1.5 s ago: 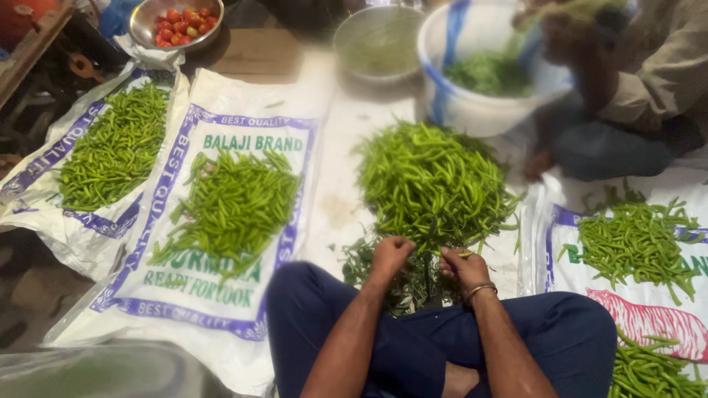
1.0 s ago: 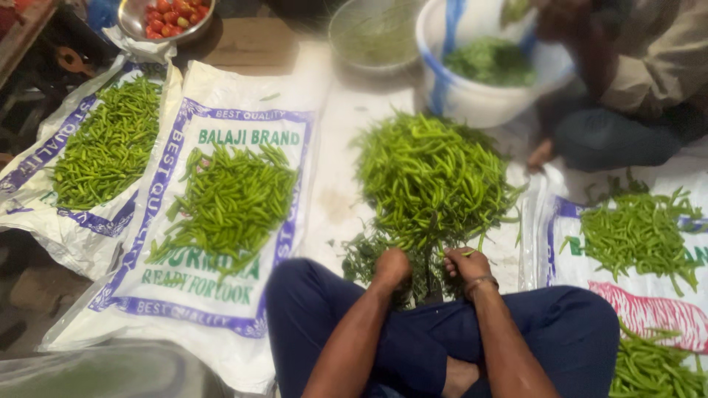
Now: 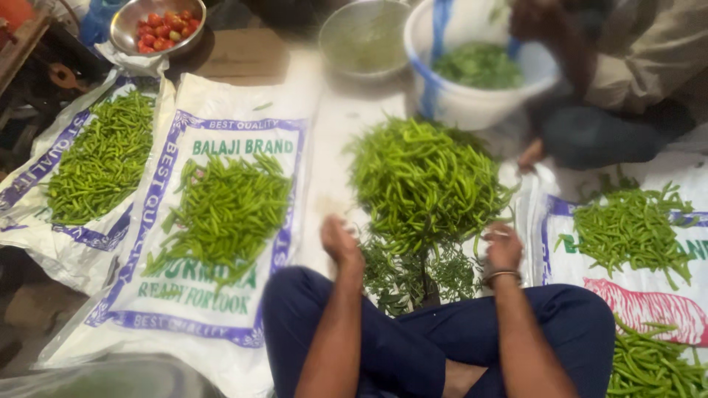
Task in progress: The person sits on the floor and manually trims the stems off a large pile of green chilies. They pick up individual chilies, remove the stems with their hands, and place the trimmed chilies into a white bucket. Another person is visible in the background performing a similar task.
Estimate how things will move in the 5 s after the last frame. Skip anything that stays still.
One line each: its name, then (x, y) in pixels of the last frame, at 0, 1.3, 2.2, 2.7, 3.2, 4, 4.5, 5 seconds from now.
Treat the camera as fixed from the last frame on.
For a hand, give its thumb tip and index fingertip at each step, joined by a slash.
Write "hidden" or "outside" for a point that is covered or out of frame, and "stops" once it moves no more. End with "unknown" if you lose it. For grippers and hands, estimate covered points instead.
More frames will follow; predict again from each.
green chili: (496, 233) (446, 251) (419, 249) hidden hidden hidden hidden hidden
green chili: hidden hidden hidden hidden (477, 241) (442, 250) (439, 251) (426, 257)
left hand: (333, 219)/(337, 216) (416, 251)/(414, 252) (418, 254)/(416, 249) (361, 226)/(369, 229) (388, 233)/(386, 234) (419, 252)/(416, 250) (416, 249)/(415, 248) (429, 268)/(429, 252)
right hand: (499, 227)/(494, 226) (442, 253)/(442, 248) (435, 252)/(434, 250) (475, 230)/(482, 239) (484, 258)/(483, 264) (450, 249)/(450, 243) (453, 251)/(455, 250) (441, 257)/(438, 261)

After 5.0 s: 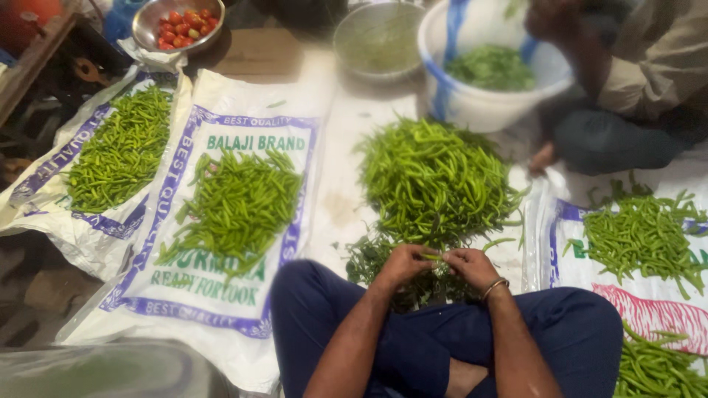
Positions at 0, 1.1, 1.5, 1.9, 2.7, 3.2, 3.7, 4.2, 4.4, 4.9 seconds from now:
green chili: (499, 242) (489, 241) (465, 252) (453, 249) (461, 254) (432, 249) hidden hidden hidden hidden
green chili: hidden hidden hidden hidden (512, 221) (512, 221) (512, 221) (515, 221) (500, 230) (454, 255)
left hand: (435, 268)/(436, 252) (397, 228)/(400, 234) (412, 241)/(412, 241) (433, 255)/(431, 253) (422, 261)/(415, 261) (430, 249)/(428, 242) (422, 241)/(425, 245) (418, 257)/(414, 251) (422, 257)/(419, 252) (441, 268)/(439, 273)
right hand: (448, 257)/(445, 261) (479, 244)/(493, 252) (450, 256)/(446, 254) (444, 251)/(442, 251) (449, 254)/(451, 254) (451, 249)/(449, 248) (453, 252)/(448, 247) (525, 220)/(525, 213) (518, 248)/(520, 243) (456, 259)/(452, 258)

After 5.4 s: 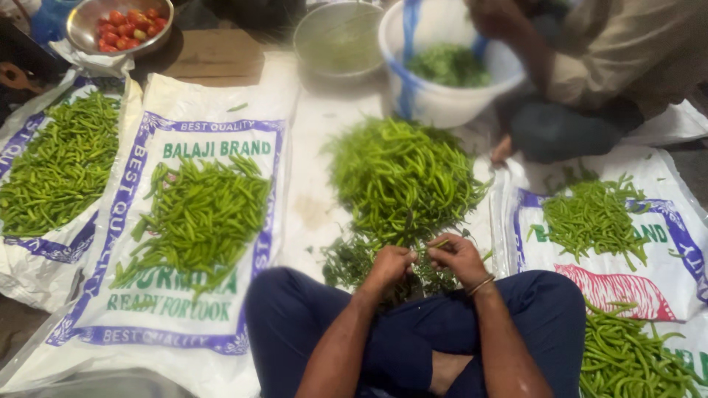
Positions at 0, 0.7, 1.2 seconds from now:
green chili: (439, 244) (603, 287) hidden
left hand: (416, 256)/(418, 263) (405, 252)/(405, 247) (400, 262)/(397, 257)
right hand: (431, 252)/(430, 248) (514, 248)/(517, 235) (481, 263)/(488, 258)

